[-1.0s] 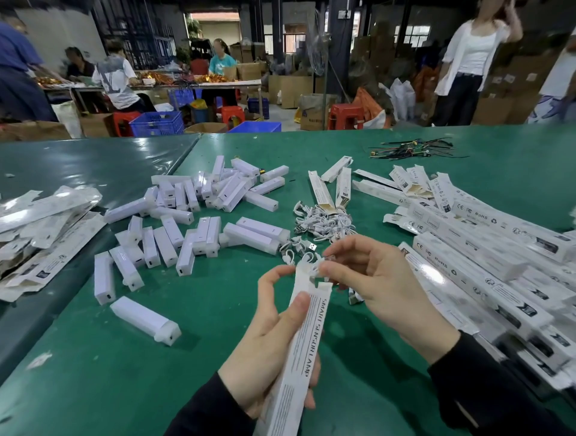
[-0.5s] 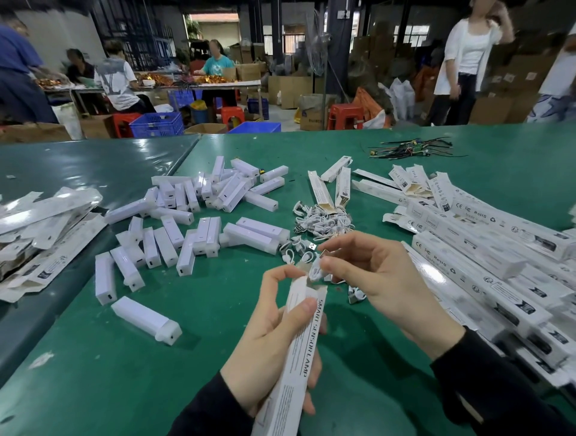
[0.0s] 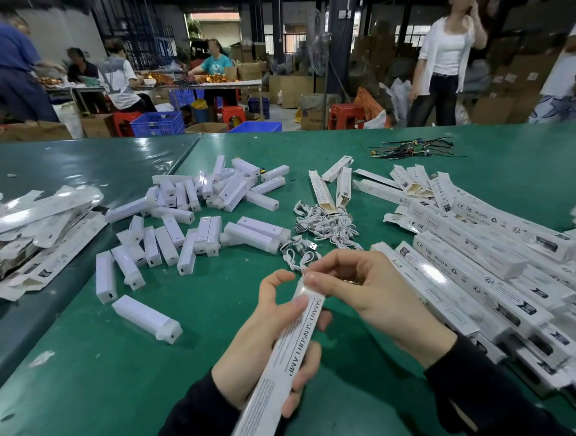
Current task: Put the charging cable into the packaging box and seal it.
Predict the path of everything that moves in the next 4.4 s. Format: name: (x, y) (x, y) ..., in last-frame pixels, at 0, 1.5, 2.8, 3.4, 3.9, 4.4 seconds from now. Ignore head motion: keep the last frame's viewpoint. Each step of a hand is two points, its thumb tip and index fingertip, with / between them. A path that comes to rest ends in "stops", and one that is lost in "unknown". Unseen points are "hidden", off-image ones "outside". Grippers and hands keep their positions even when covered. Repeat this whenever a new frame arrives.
long white Smart Sensor Lamp packaging box: (282, 361) (304, 359) (299, 361) (251, 363) (281, 284) (300, 273)
left hand: (313, 306)/(297, 282) (327, 315)/(310, 286) (326, 330)/(308, 287) (287, 293)/(327, 313) (213, 266)/(244, 258) (206, 260)/(249, 265)
right hand: (305, 281)/(305, 280) (304, 288)/(300, 279) (314, 277)/(300, 280) (298, 312)/(289, 293) (307, 273)/(312, 268) (332, 288)/(332, 253)

